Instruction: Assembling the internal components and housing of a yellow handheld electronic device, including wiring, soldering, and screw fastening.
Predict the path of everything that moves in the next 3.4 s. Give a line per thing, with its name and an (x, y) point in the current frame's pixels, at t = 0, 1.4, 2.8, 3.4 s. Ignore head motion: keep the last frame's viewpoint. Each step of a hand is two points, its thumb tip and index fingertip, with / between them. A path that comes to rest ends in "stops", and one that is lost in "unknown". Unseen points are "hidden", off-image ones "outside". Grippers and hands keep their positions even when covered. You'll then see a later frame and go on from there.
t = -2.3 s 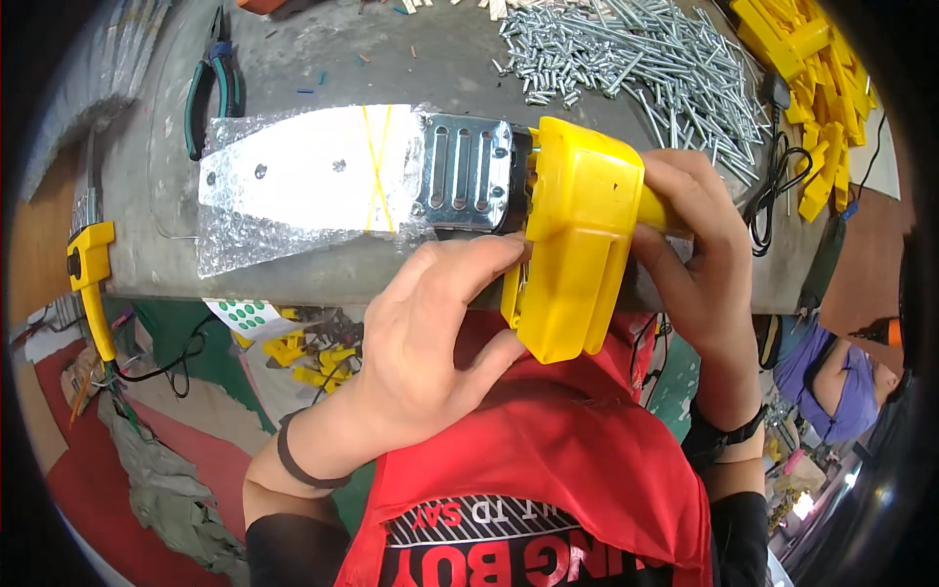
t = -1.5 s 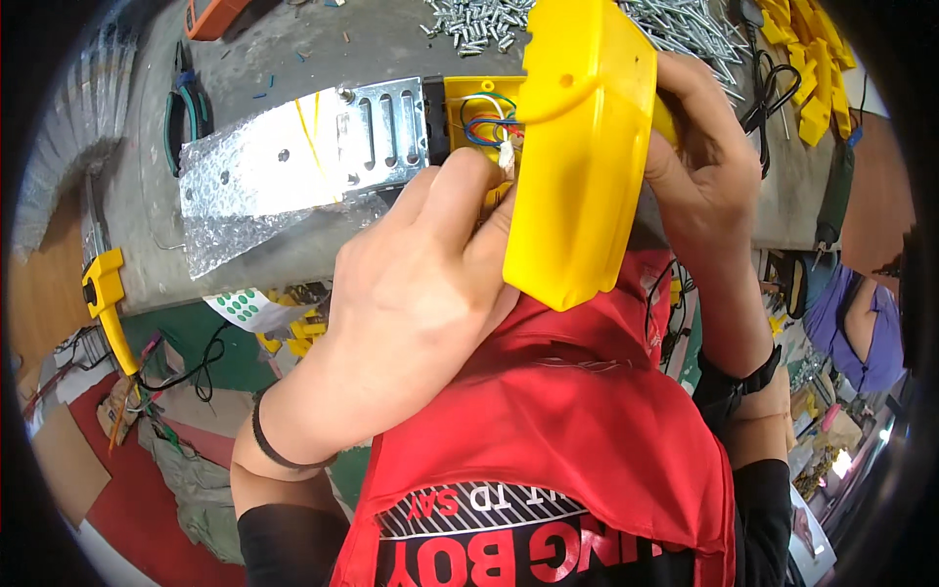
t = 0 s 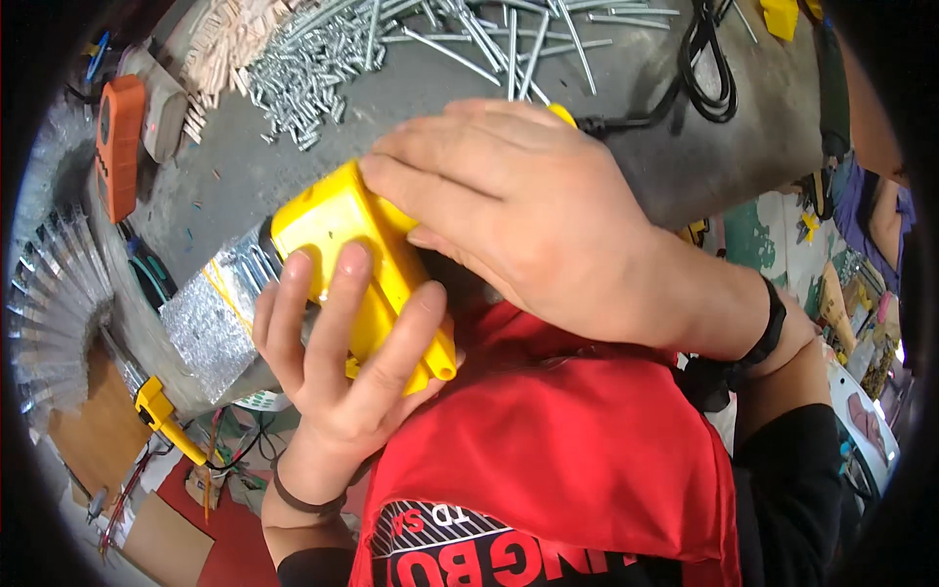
yellow pipe welder with bubble-wrapped metal plate: (271, 264) (352, 261) (337, 258) (336, 255)
yellow plastic housing cover: (367, 264) (428, 225) (403, 229) (392, 224)
short silver screw: hidden (339, 163) (373, 201) (363, 198)
left hand: (447, 345)/(413, 284) (452, 325)/(474, 302) (437, 333)/(461, 296) (442, 322)/(450, 302)
right hand: (426, 233)/(396, 182) (339, 134)/(347, 131) (565, 129)/(550, 113) (575, 146)/(575, 122)

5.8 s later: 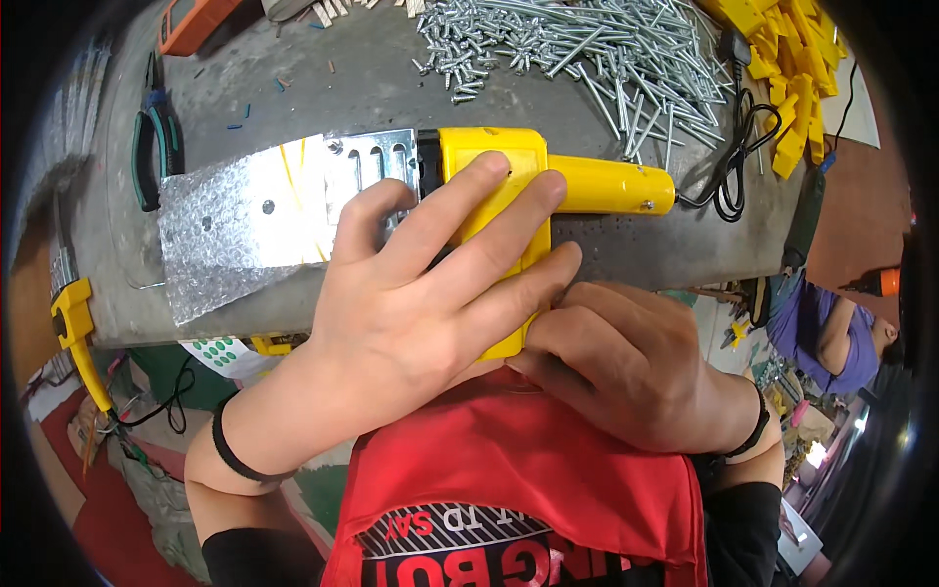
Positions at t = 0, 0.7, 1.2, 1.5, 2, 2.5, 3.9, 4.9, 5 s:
yellow pipe welder with bubble-wrapped metal plate: hidden (408, 187) (409, 164) (408, 167) (403, 158) (380, 159) (527, 200) (368, 184) (350, 194)
yellow plastic housing cover: hidden (507, 199) (504, 163) (498, 168) (517, 162) (539, 202) (530, 243) (541, 207) (530, 207)
short silver screw: hidden (499, 145) (493, 130) (480, 136) (478, 134) hidden hidden hidden hidden
short silver screw: hidden (645, 175) (645, 162) (642, 171) (637, 171) (628, 173) (630, 169) (575, 178) (576, 183)
short silver screw: hidden (649, 210) (653, 203) (644, 209) (641, 207) (632, 209) (631, 204) (578, 212) (579, 221)
long silver screw: hidden hidden hidden hidden hidden (666, 44) (564, 235) hidden hidden
right hand: (523, 364)/(541, 343) (533, 36)/(510, 15) (497, 386)/(492, 377) (480, 384)/(468, 366) (643, 161)/(636, 148) (670, 64)/(660, 34) (594, 263)/(603, 251) (702, 240)/(715, 207) (783, 228)/(810, 221)

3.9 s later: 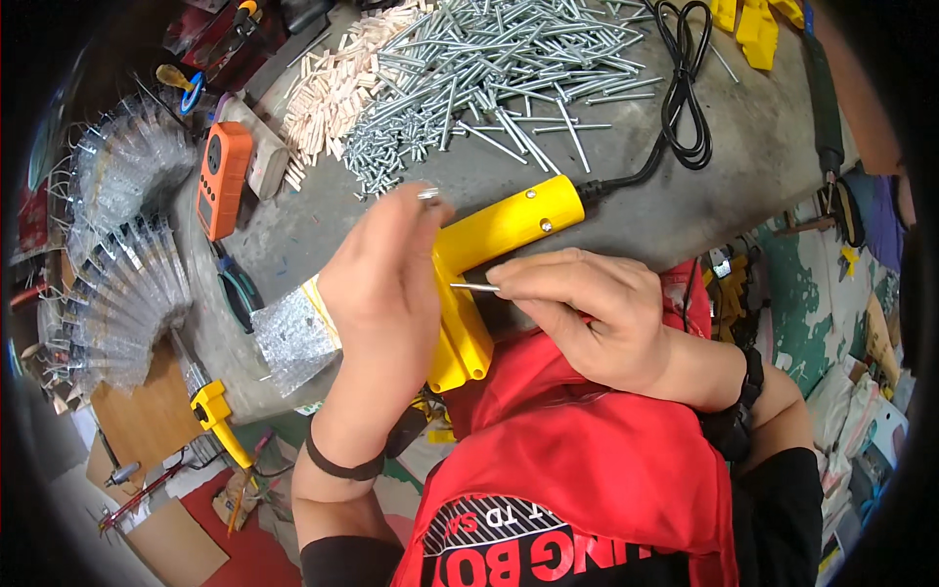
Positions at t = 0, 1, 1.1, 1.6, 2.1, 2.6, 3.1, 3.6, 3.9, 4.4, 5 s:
yellow pipe welder with bubble-wrapped metal plate: (440, 271) (340, 303) (337, 310) (370, 290) (393, 287) (410, 289) (401, 282) (402, 283) (405, 276) (427, 283) (378, 255)
yellow plastic housing cover: (455, 301) (480, 259) (474, 263) (392, 264) (413, 265) (437, 259) (423, 255) (428, 249) (453, 244) (476, 243) (430, 220)
dark green electric screwdriver: (823, 103) (823, 103) (823, 103) (847, 102) (654, 95) (606, 106) (616, 198) (577, 126) (287, 257) (256, 261) (528, 122)
short silver screw: (530, 194) (507, 218) (513, 221) hidden hidden hidden hidden hidden hidden hidden hidden
short silver screw: (546, 225) (521, 247) (528, 252) (546, 230) hidden hidden hidden hidden hidden hidden hidden
left hand: (421, 214)/(427, 203) (479, 263)/(466, 224) (479, 275)/(453, 234) (530, 254)/(510, 217) (540, 256)/(524, 208) (536, 249)/(531, 213) (541, 250)/(527, 215) (525, 272)/(521, 223) (490, 352)/(502, 295) (512, 353)/(520, 324) (491, 312)/(481, 245)
right hand: (523, 294)/(514, 284) (675, 207)/(672, 164) (799, 130)/(822, 103) unknown

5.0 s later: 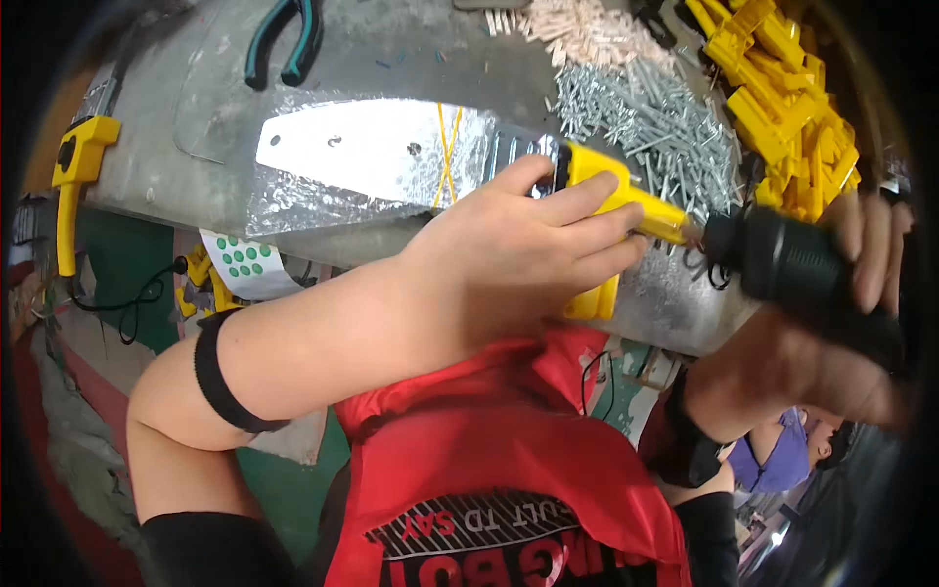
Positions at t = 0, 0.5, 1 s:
dark green electric screwdriver: (822, 282) (740, 422) (728, 425)
left hand: (565, 295)/(638, 248) (553, 287)/(632, 251) (590, 280)/(627, 255)

